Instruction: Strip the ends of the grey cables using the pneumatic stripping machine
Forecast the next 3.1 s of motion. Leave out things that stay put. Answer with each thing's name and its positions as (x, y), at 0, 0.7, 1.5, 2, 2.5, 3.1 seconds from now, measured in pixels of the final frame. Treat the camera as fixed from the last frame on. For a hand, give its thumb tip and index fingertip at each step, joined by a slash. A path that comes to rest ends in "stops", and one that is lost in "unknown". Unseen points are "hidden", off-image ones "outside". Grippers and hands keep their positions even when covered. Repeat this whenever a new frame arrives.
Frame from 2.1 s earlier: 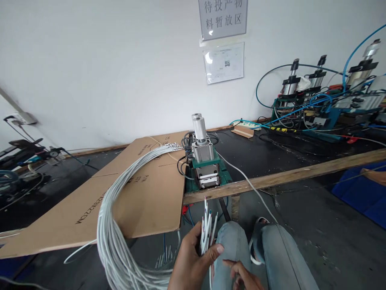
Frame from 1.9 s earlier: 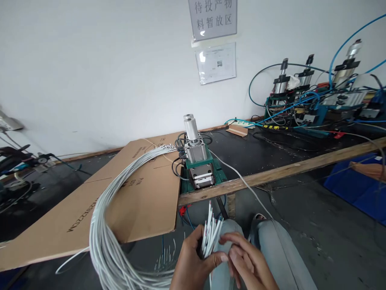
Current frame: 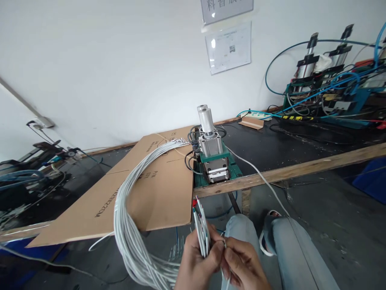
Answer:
single grey cable: (227, 270) (226, 272) (235, 220) (235, 230) (237, 243) (231, 249)
right hand: (226, 249)/(223, 275) (224, 247)/(221, 268) (234, 208)/(228, 225) unknown

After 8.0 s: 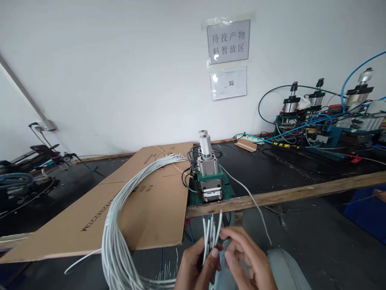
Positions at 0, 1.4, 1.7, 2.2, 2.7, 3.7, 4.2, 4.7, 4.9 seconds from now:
bundle of grey cables: (111, 226) (128, 230) (126, 233) (127, 233) (128, 235) (118, 235) (103, 246) (102, 247) (108, 239)
left hand: (219, 247)/(222, 252) (222, 282)/outside outside outside outside (219, 277)/outside (216, 287)/outside (214, 274)/(210, 285) (218, 260)/(213, 270)

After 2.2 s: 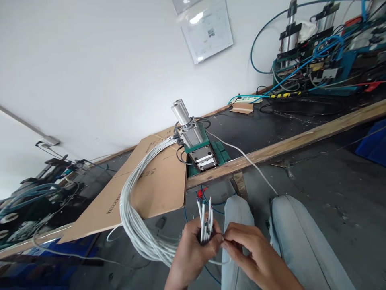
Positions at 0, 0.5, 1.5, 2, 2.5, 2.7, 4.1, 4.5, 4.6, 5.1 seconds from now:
bundle of grey cables: (125, 209) (125, 211) (117, 212) (110, 222) (109, 223) (113, 216) hidden hidden hidden (121, 194)
single grey cable: (223, 262) (224, 259) (213, 256) (212, 260) (210, 252) (212, 242) (219, 188) (218, 186) (217, 185) (215, 193)
left hand: (219, 237)/(218, 239) (222, 235)/(219, 240) (210, 226)/(210, 237) (207, 233)/(209, 239) (204, 225)/(206, 232) (208, 214)/(208, 222) unknown
right hand: (222, 240)/(233, 259) (222, 239)/(232, 264) (212, 237)/(218, 258) (210, 241)/(213, 259) (210, 233)/(210, 247) (211, 225)/(212, 239) (217, 178)/(217, 192) (216, 172)/(214, 179) (214, 172)/(212, 179) (210, 179)/(212, 190)

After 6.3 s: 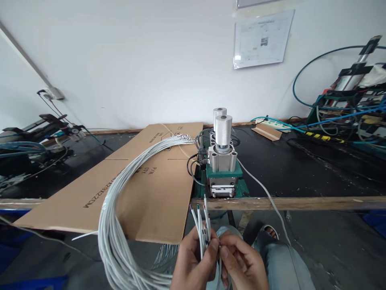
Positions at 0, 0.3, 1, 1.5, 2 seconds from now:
single grey cable: (220, 267) (221, 269) (222, 269) (228, 265) (223, 266)
left hand: (218, 235)/(216, 250) (215, 237)/(216, 249) (220, 234)/(218, 247) (226, 235)/(225, 243) (222, 235)/(217, 247)
right hand: (221, 246)/(214, 253) (222, 246)/(215, 256) (224, 246)/(216, 255) (229, 241)/(221, 249) (226, 245)/(217, 252)

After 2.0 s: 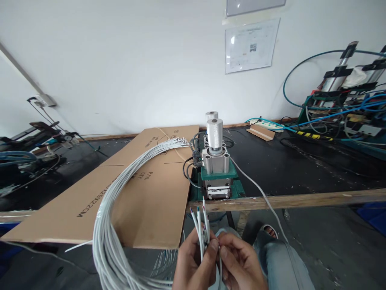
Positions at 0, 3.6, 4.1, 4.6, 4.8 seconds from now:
bundle of grey cables: (103, 224) hidden hidden (90, 249) (84, 258)
single grey cable: (220, 267) (224, 227) hidden hidden hidden
right hand: (222, 246)/(214, 254) (228, 228)/(219, 214) unknown

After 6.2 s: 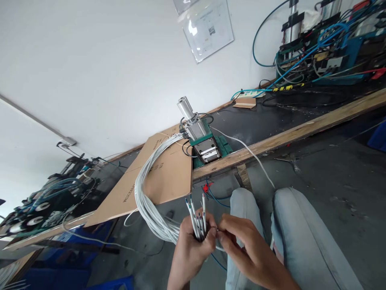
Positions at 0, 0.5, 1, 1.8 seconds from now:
left hand: (216, 227)/(214, 233) (213, 222)/(211, 232) (216, 234)/(213, 236) (210, 218)/(213, 231)
right hand: (219, 233)/(230, 249) (216, 227)/(219, 248) (219, 237)/(224, 254) (213, 226)/(220, 249)

